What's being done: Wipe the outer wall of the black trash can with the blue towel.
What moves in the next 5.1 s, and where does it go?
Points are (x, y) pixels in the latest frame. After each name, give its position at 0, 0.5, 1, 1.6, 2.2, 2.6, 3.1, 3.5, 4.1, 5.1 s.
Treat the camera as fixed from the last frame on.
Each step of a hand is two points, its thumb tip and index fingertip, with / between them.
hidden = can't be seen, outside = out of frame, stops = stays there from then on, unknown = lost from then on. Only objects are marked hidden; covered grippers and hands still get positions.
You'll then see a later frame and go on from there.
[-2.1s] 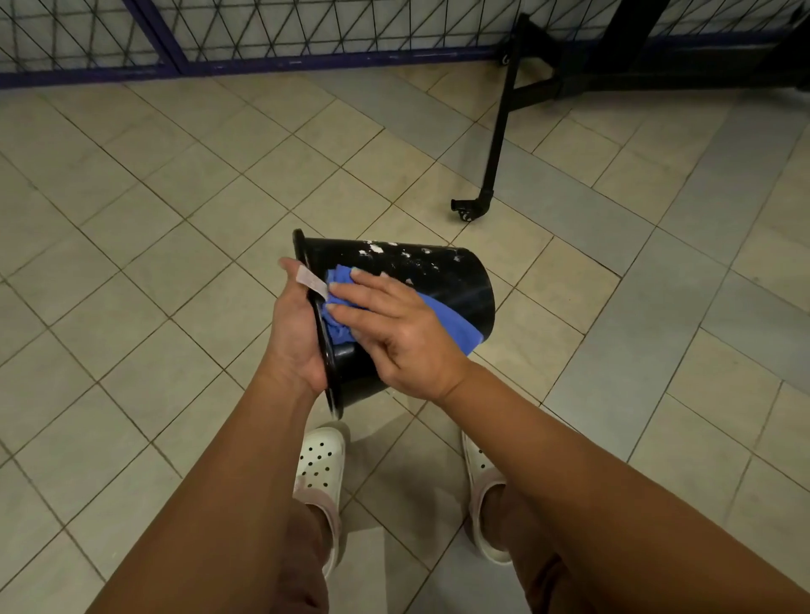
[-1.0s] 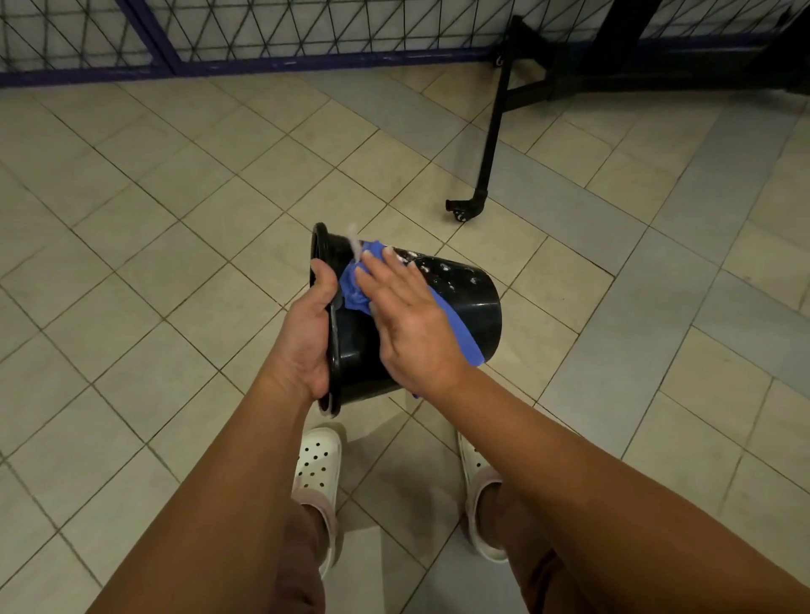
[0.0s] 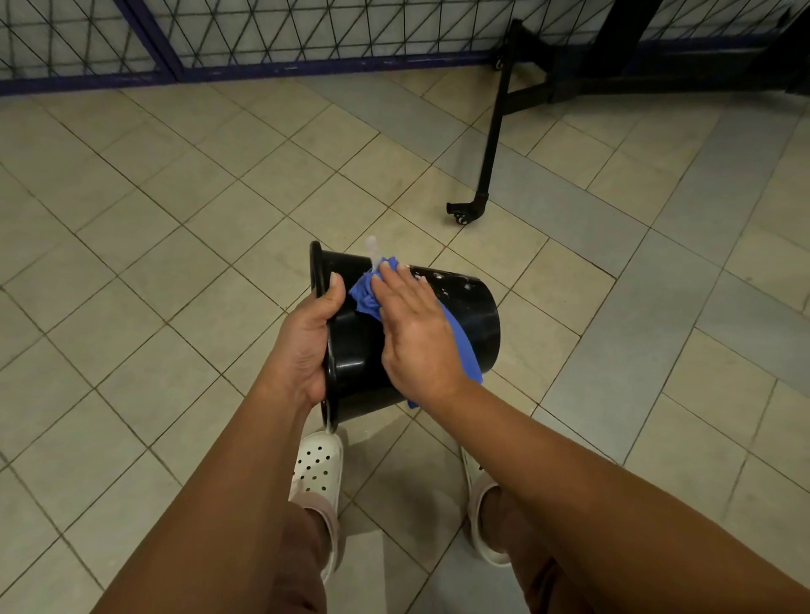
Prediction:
black trash can: (399, 333) (395, 330) (396, 326) (393, 320) (391, 319) (400, 324) (394, 324) (389, 330) (385, 332) (378, 328)
blue towel: (416, 325) (422, 322) (422, 301) (418, 300) (432, 296) (432, 300) (441, 299) (456, 304) (466, 308) (449, 314)
left hand: (343, 276)/(375, 279) (330, 273)/(363, 280) (325, 266)/(363, 281) (329, 268)/(357, 273) (335, 273)/(354, 273) (350, 277)/(366, 273) (342, 275)/(358, 273) (340, 278)/(351, 280) (364, 307)/(362, 289) (314, 263)/(348, 279)
right hand: (389, 312)/(378, 276) (393, 305)/(381, 262) (399, 306)/(389, 264) (396, 298)/(397, 259) (423, 276)/(420, 252) (422, 276)/(414, 255) (425, 282)/(429, 247) (434, 293)/(453, 262) (450, 300)/(467, 275) (440, 289)/(443, 262)

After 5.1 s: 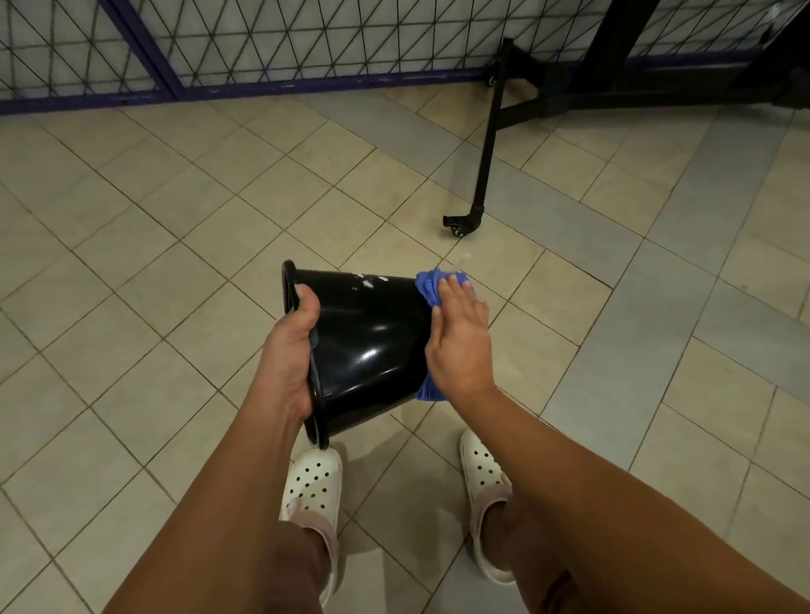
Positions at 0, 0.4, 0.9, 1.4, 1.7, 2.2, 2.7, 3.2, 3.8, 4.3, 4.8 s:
black trash can: (376, 344) (382, 343) (385, 342) (382, 345) (382, 346) (389, 349) (391, 355) (395, 364) (403, 369) stops
blue towel: (447, 329) (452, 325) (451, 321) (419, 331) (435, 323) (435, 329) (433, 337) (432, 345) (433, 350) (420, 351) (412, 351)
left hand: (312, 281)/(345, 296) (335, 293)/(368, 302) (334, 294)/(371, 303) (311, 285)/(357, 298) (334, 294)/(370, 299) (338, 291)/(372, 301) (339, 292)/(374, 303) (336, 295)/(372, 311) (337, 297)/(373, 318) (335, 296)/(375, 317) (325, 289)/(378, 305)
right hand: (437, 305)/(440, 277) (447, 290)/(441, 266) (451, 287)/(443, 264) (396, 334)/(375, 309) (428, 298)/(415, 271) (424, 293)/(419, 266) (421, 302)/(408, 278) (420, 309)/(412, 286) (417, 317)/(413, 296) (405, 318)/(400, 286) (379, 324)/(360, 300)

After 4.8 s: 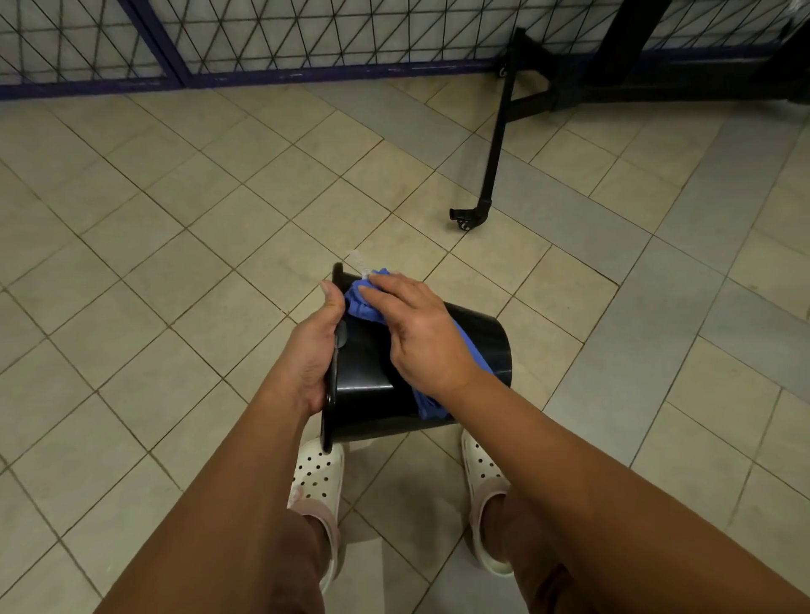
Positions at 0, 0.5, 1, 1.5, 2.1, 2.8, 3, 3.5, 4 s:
black trash can: (409, 360) (421, 353) (400, 344) (400, 344) (405, 350) (412, 352) (401, 353) (402, 357) (392, 351)
blue towel: (418, 342) (423, 331) (398, 336) (418, 331) (395, 337) (412, 334) (429, 331) stops
left hand: (332, 277)/(384, 295) (369, 289)/(407, 298) (294, 273)/(374, 305) (308, 272)/(373, 296) (297, 270)/(376, 302) (326, 272)/(378, 290) (333, 270)/(379, 292) (334, 266)/(376, 295) (324, 264)/(362, 290)
right hand: (385, 314)/(367, 289) (396, 292)/(377, 266) (378, 349)/(356, 330) (405, 318)/(389, 289) (368, 338)/(344, 316) (381, 318)/(362, 288) (416, 315)/(402, 275) (416, 315)/(405, 275) (425, 310)/(419, 273)

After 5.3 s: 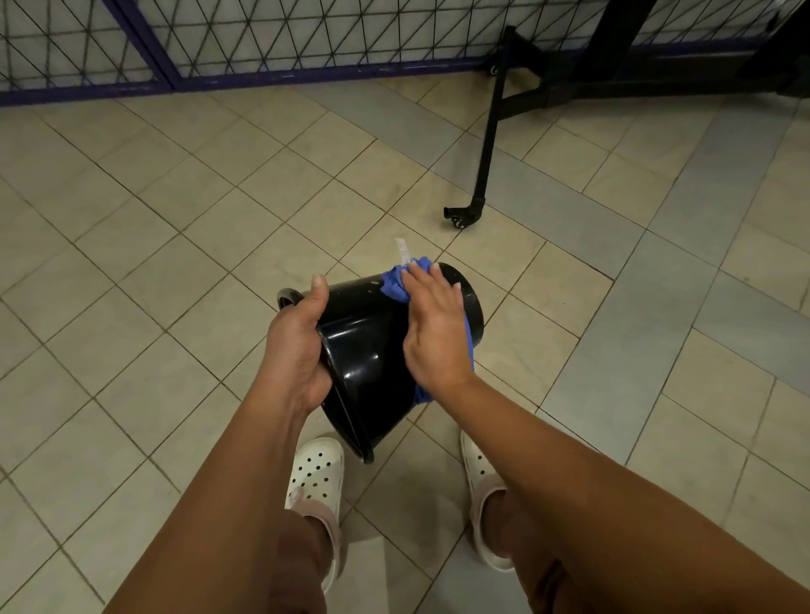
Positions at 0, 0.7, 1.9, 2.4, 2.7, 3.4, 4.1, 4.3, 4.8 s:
blue towel: (427, 324) (441, 314) (452, 319) (447, 309) (433, 320) (421, 331) (448, 326) (452, 329) (451, 336)
left hand: (322, 275)/(347, 294) (333, 280)/(355, 291) (308, 275)/(346, 292) (319, 274)/(344, 283) (322, 279)/(345, 285) (330, 282)/(356, 291) (351, 301)/(362, 295) (351, 303)/(364, 300) (352, 310)/(361, 304)
right hand: (415, 306)/(405, 266) (442, 296)/(430, 254) (448, 284)/(449, 261) (446, 270)/(445, 244) (424, 292)/(426, 262) (411, 305)/(396, 281) (443, 280)/(428, 270) (454, 291)/(445, 281) (459, 296)/(450, 288)

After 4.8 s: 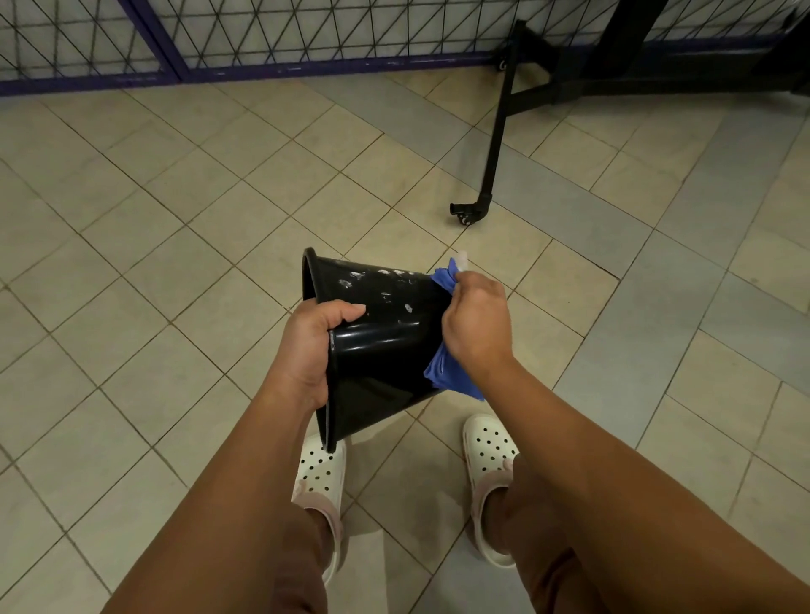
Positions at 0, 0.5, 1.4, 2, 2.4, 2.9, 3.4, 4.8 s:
blue towel: (457, 332) (464, 334) (425, 332) (415, 337) (419, 334) (427, 336) (431, 338) (396, 336)
left hand: (359, 304)/(368, 298) (356, 308)/(370, 300) (317, 271)/(347, 291) (327, 273)/(363, 296) (334, 267)/(369, 292) (340, 273)/(374, 296) (340, 273)/(369, 296) (321, 265)/(377, 289)
right hand: (466, 292)/(456, 283) (469, 282)/(461, 280) (412, 310)/(397, 283) (391, 318)/(372, 295) (409, 303)/(398, 284) (417, 298)/(408, 281) (426, 301)/(414, 279) (367, 317)/(347, 292)

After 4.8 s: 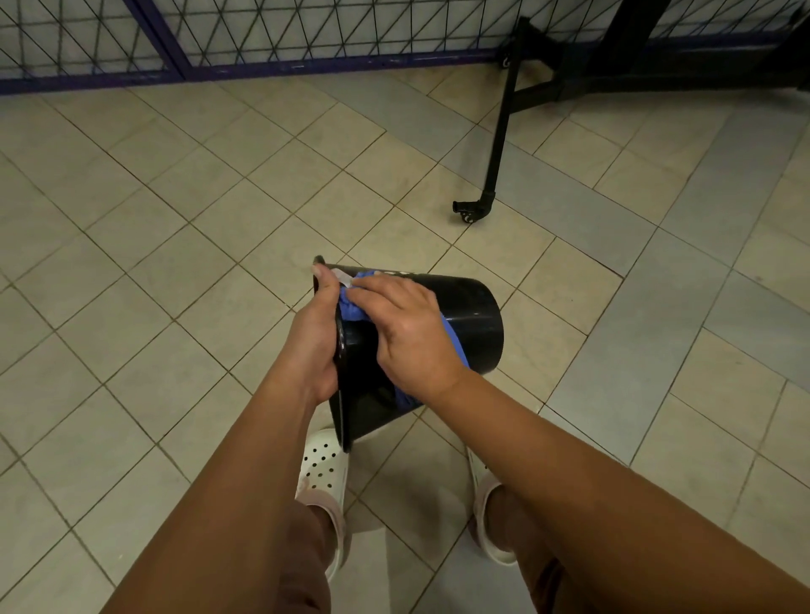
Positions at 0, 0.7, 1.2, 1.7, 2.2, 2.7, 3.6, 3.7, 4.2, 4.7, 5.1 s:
black trash can: (402, 343) (391, 319) (404, 317) (394, 319) (397, 328) (391, 326) (386, 339) (388, 339) (393, 325) (397, 341) (390, 338)
blue towel: (400, 333) (386, 326) (395, 319) (414, 320) (410, 323) (412, 323) (440, 332) (434, 330) (455, 314) (415, 332) (424, 325)
left hand: (325, 262)/(381, 286) (311, 253)/(377, 284) (329, 258)/(384, 274) (328, 259)/(376, 274) (336, 263)/(378, 276) (335, 263)/(365, 275) (347, 272)/(365, 280) (350, 274)/(368, 282) (353, 276)/(369, 283) (353, 276)/(378, 287) (345, 271)/(368, 284)
right hand: (370, 313)/(351, 289) (368, 332)/(349, 309) (380, 315)/(368, 284) (402, 300)/(395, 273) (392, 319)/(380, 279) (398, 316)/(389, 275) (440, 302)/(429, 277) (420, 310)/(411, 276) (444, 273)/(444, 261) (397, 307)/(377, 289) (418, 303)/(398, 287)

